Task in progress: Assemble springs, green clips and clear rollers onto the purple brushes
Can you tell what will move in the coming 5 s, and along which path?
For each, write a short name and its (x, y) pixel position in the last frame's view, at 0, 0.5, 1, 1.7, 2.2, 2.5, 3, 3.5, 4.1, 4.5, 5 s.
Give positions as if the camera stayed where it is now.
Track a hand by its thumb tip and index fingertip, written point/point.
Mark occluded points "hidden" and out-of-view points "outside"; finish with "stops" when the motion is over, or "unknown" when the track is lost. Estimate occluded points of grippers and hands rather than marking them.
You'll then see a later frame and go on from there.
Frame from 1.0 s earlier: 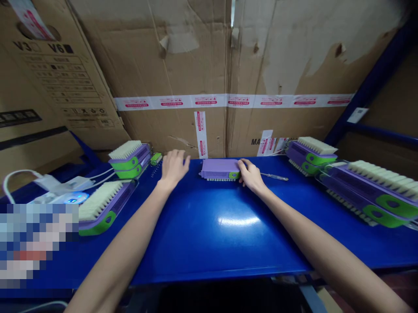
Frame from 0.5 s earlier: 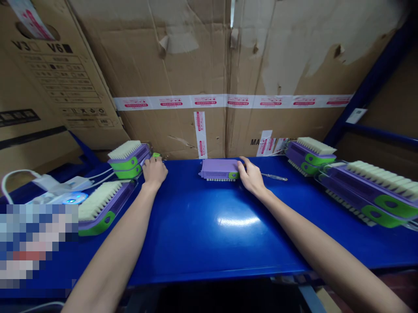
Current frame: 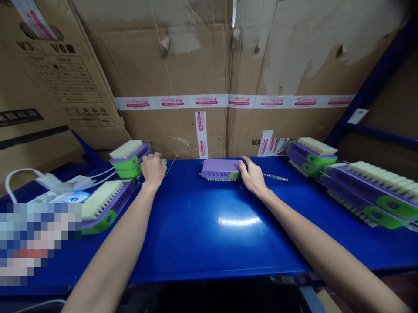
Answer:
purple brush with green end: (221, 170) (221, 170) (221, 168) (224, 167) (228, 161) (224, 159) (214, 157) stops
small green clip: (159, 156) (165, 161) (163, 157) (186, 162) (192, 166) (192, 171) (203, 167) (208, 167) (217, 169) (215, 169) (212, 176)
metal coil spring: (170, 166) (183, 170) (183, 170) (183, 170) (183, 170) (183, 170) (218, 175) (238, 160) (241, 164) (236, 171) (231, 177)
left hand: (162, 160)/(160, 157) (167, 161)/(162, 161) (161, 155)/(161, 157) (183, 160)/(187, 158) (200, 174)/(196, 173) (195, 176)/(194, 177) (213, 170)/(213, 168) (208, 171)/(211, 168) (221, 174)/(220, 174) (218, 174)/(217, 171) (215, 184)/(220, 168)
right hand: (240, 161)/(239, 156) (227, 172)/(230, 156) (228, 173)/(230, 158) (230, 171)/(232, 157) (233, 164)/(238, 160) (232, 167)/(232, 154) (215, 180)/(215, 179) (228, 161)/(228, 164) (224, 168)/(225, 167) (218, 175)/(222, 171) (217, 181)/(218, 176)

